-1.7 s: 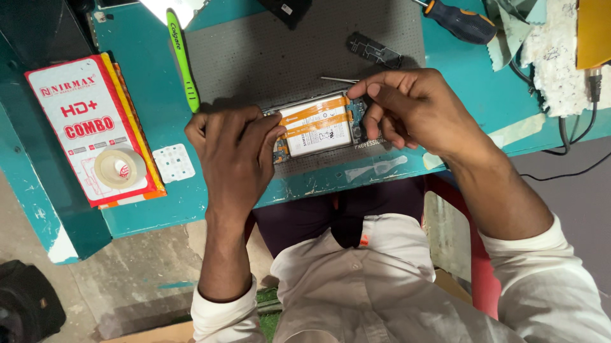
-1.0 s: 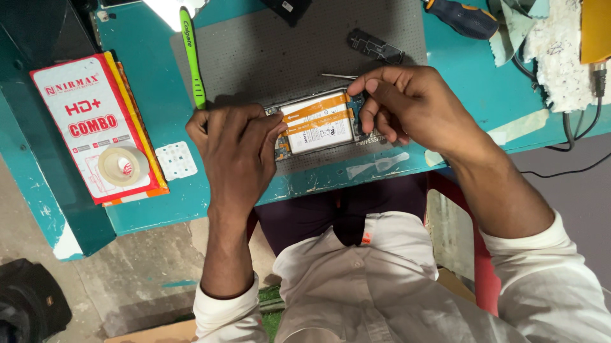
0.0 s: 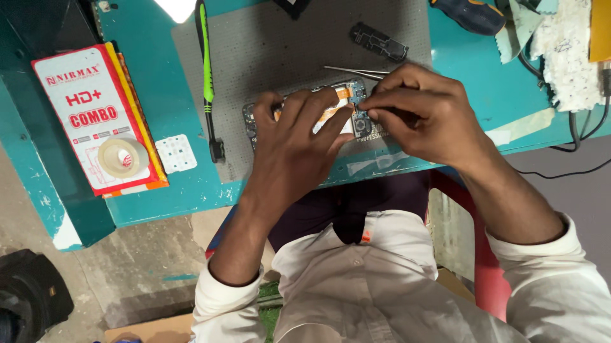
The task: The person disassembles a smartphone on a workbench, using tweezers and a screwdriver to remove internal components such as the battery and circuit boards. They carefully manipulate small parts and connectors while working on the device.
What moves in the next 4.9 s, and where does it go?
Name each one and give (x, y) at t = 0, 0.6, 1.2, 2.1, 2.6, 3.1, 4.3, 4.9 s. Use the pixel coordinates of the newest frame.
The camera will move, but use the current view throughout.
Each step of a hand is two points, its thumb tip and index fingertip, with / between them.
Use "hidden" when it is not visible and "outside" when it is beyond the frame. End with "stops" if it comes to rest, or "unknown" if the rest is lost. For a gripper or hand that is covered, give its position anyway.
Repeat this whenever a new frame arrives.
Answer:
short orange flex cable: (315, 99) (315, 99) hidden hidden hidden hidden hidden (276, 60)
left hand: (352, 139)/(349, 110) (358, 140)/(350, 104) (332, 90)/(344, 82) (341, 85)/(343, 83) stops
right hand: (372, 113)/(365, 103) (398, 127)/(366, 113) (392, 130)/(366, 114) (390, 129)/(361, 113) (385, 128)/(358, 111) (387, 130)/(356, 114) (388, 132)/(361, 114) (368, 125)/(369, 102)

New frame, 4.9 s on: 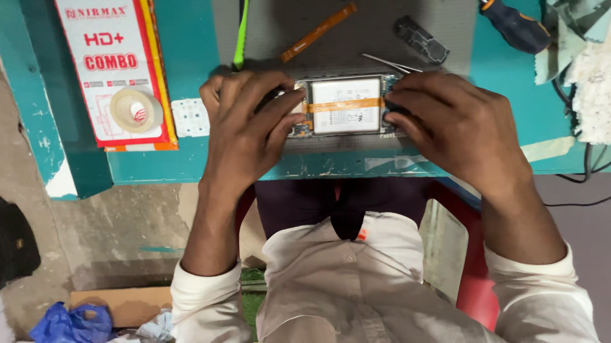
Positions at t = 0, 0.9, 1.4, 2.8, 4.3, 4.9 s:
long orange flex cable: (344, 105) (342, 108) (348, 104) (362, 105) (340, 112) (342, 114)
left hand: (306, 119)/(301, 95) (310, 118)/(302, 111) (321, 110)/(315, 105) (349, 105)/(341, 95) (319, 143)/(322, 129) (380, 171)/(382, 120)
right hand: (394, 121)/(400, 98) (383, 145)/(384, 77) (382, 150)/(385, 74) (384, 110)/(390, 89) (406, 100)/(397, 85) (417, 88)/(394, 86)

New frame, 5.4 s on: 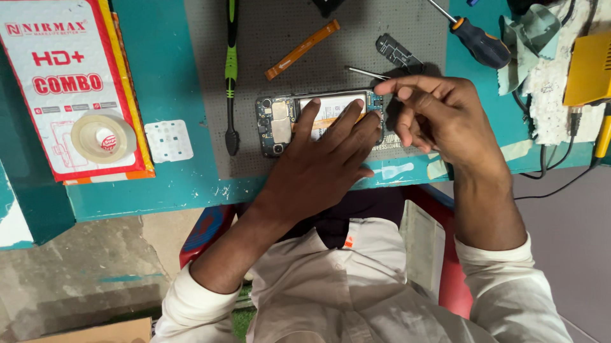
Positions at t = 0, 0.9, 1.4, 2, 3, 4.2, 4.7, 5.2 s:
opened smartphone: (320, 122) (322, 121) (320, 121) (319, 122) (323, 122) (328, 111) (326, 103) (322, 100)
long orange flex cable: (328, 122) (329, 121) (329, 121) (328, 122) (357, 102) stops
metal tweezers: (372, 74) (372, 74) (372, 74) (372, 74) (372, 74) (372, 74) (411, 72) (501, 105)
black speaker cover: (399, 54) (399, 54) (399, 54) (399, 54) (399, 54) (399, 54) (458, 48) (461, 67)
black and orange screwdriver: (474, 38) (474, 38) (474, 38) (474, 38) (474, 38) (461, 26) (472, 25) (472, 25)
left hand: (373, 177)/(372, 127) (373, 175)/(373, 127) (373, 173)/(372, 130) (375, 172)/(374, 126) (364, 161)/(356, 109) (362, 138)/(349, 95) (361, 133)/(348, 89) (360, 129)/(345, 86)
right hand: (405, 88)/(380, 90) (404, 98)/(380, 92) (411, 86)/(382, 89) (411, 83)/(385, 93) (380, 126)/(383, 86) (464, 50)/(483, 32) (426, 87)/(443, 71) (466, 107)/(477, 91)

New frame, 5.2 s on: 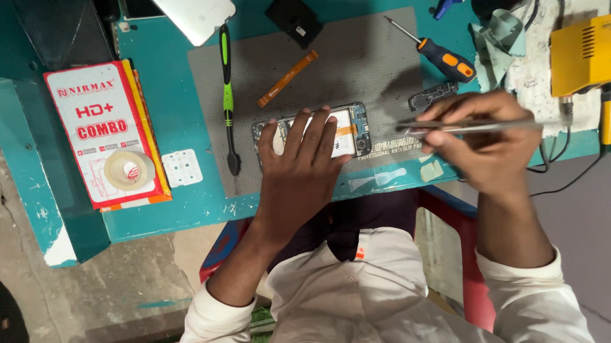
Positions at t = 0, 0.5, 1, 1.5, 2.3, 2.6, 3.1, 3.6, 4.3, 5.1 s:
metal tweezers: (473, 127) (404, 176) (392, 166) (402, 167) (402, 174) (400, 171) (417, 159) (422, 139) (425, 172) (421, 177)
small blue circuit board: (361, 120) (361, 120) (362, 118) (372, 115) (374, 115) (373, 115) (386, 97) (390, 77) stops
green and black toothbrush: (228, 100) (228, 100) (228, 100) (228, 100) (228, 100) (228, 100) (228, 100) (228, 100) (228, 100) (205, 105)
left hand: (349, 158)/(330, 122) (350, 158)/(331, 122) (354, 157)/(332, 121) (353, 158)/(333, 122) (354, 159)/(333, 122) (354, 160)/(333, 123) (355, 160)/(334, 124) (327, 150)/(323, 127) (272, 167)/(269, 144) (293, 164)/(284, 162)
right hand: (436, 133)/(446, 118) (381, 154)/(386, 153) (375, 157)/(382, 158) (383, 151)/(390, 151) (392, 149)/(393, 151) (389, 147)/(391, 147) (401, 136)/(403, 133) (404, 119)/(409, 116) (394, 155)/(408, 151) (393, 158)/(407, 154)

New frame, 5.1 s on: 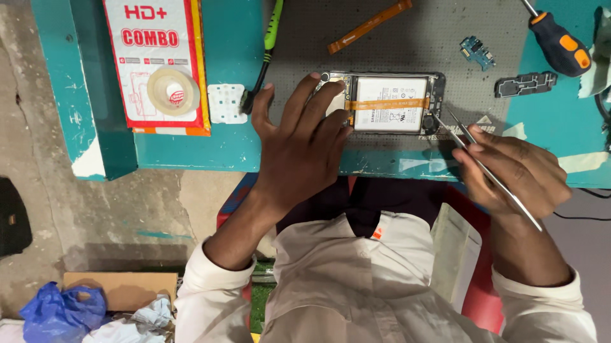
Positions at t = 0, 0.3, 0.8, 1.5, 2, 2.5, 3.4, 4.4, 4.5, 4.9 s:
opened smartphone: (381, 103) (382, 103) (382, 103) (381, 102) (378, 105) (378, 98) (396, 76) (390, 77) (388, 77) (386, 85)
long orange flex cable: (388, 104) (388, 104) (389, 102) (386, 108) (382, 109) (387, 95) (397, 68) (401, 57) (400, 56) (402, 61)
metal tweezers: (487, 170) (485, 171) (484, 170) (483, 166) (485, 166) (506, 181) (504, 146) (495, 144) (491, 142) (489, 142)
green and black toothbrush: (271, 36) (280, 11) stops
left hand: (347, 127)/(338, 122) (347, 124)/(342, 122) (347, 126)/(344, 122) (347, 124)/(346, 110) (347, 127)/(347, 106) (351, 134)/(356, 115) (379, 117)/(382, 94) (387, 131)/(391, 78) (386, 132)/(392, 83) (388, 140)/(396, 83)
right hand: (456, 143)/(477, 142) (455, 143)/(475, 144) (453, 142)/(473, 142) (452, 141)/(472, 140) (454, 139)/(473, 137) (463, 129)/(475, 132) (473, 119)/(492, 107) (464, 117)/(478, 106) stops

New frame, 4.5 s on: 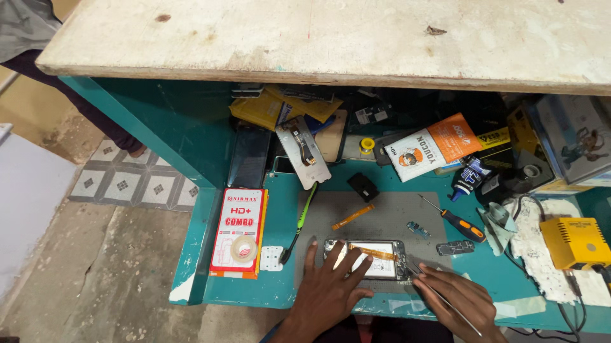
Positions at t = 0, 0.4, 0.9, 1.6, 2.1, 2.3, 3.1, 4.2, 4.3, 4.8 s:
opened smartphone: (365, 259) (364, 263) (366, 270) (369, 273) (367, 273) (366, 272) (371, 274) (369, 269) stops
long orange flex cable: (374, 252) (373, 257) (375, 259) (383, 271) (412, 270) (416, 271) (409, 271) (407, 270) (408, 270) (413, 271)
metal tweezers: (443, 299) (444, 301) (434, 283) (420, 285) (432, 296) (437, 300) (459, 319) (441, 246) (438, 248) (435, 253)
left hand: (372, 296)/(368, 263) (374, 301)/(369, 261) (379, 307)/(366, 262) (378, 272)/(379, 260) (395, 292)/(399, 273) (390, 297)/(396, 275) (402, 329)/(402, 282) (400, 319)/(397, 277) (400, 319)/(398, 277) (399, 321)/(402, 284)
right hand: (419, 283)/(420, 275) (418, 285)/(424, 278) (430, 287)/(430, 276) (417, 283)/(408, 258) (415, 287)/(408, 262) (411, 285)/(416, 272) (436, 302)/(443, 293) (448, 265)/(455, 249) (443, 265)/(450, 249) (430, 271)/(433, 257)

